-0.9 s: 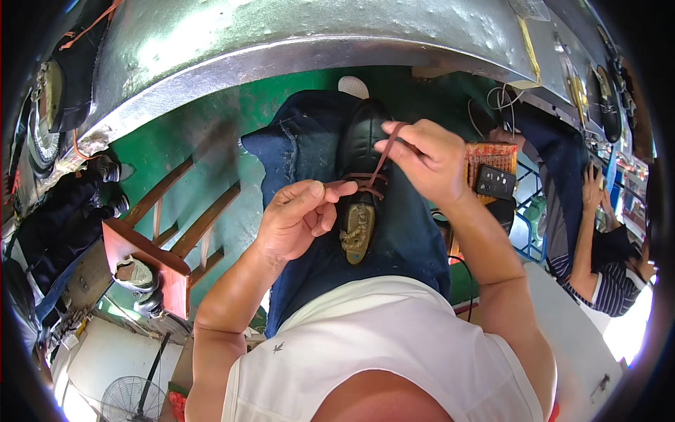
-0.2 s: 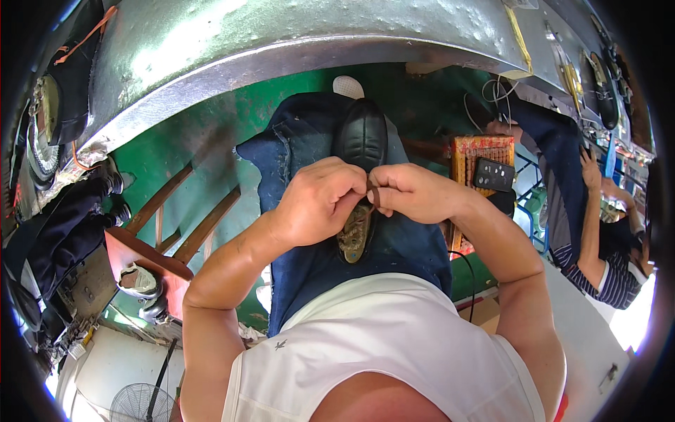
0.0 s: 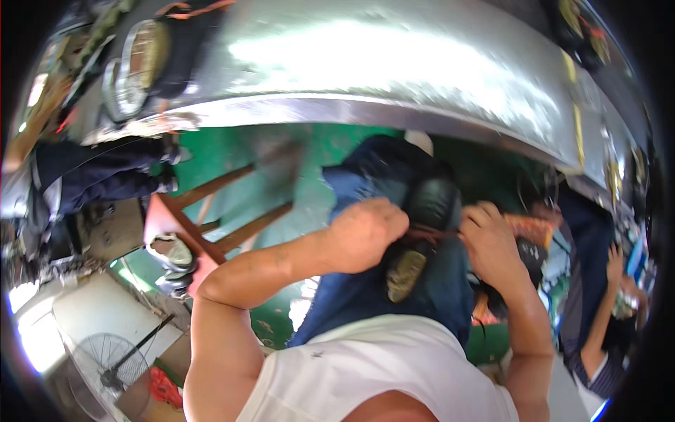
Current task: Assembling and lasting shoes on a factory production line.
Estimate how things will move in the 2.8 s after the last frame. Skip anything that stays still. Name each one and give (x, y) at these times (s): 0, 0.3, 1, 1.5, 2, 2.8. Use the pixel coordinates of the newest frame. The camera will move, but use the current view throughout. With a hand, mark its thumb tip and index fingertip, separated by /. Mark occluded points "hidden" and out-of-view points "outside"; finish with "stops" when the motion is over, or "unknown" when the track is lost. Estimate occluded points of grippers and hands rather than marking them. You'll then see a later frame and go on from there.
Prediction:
black shoe with brown laces: (424, 232) (418, 228) (542, 3) hidden hidden hidden
black shoe with orange laces: (177, 47) (175, 24) (403, 238) (413, 226) stops
left hand: (386, 241)/(394, 236) (190, 58)/(141, 36) (370, 284)/(366, 227) (397, 288)/(384, 230) (388, 239)/(393, 233) (406, 227)/(415, 222)
right hand: (453, 239)/(453, 235) (392, 281)/(437, 228) outside (439, 237)/(444, 265) (439, 213)/(428, 207) (431, 201)/(419, 203)

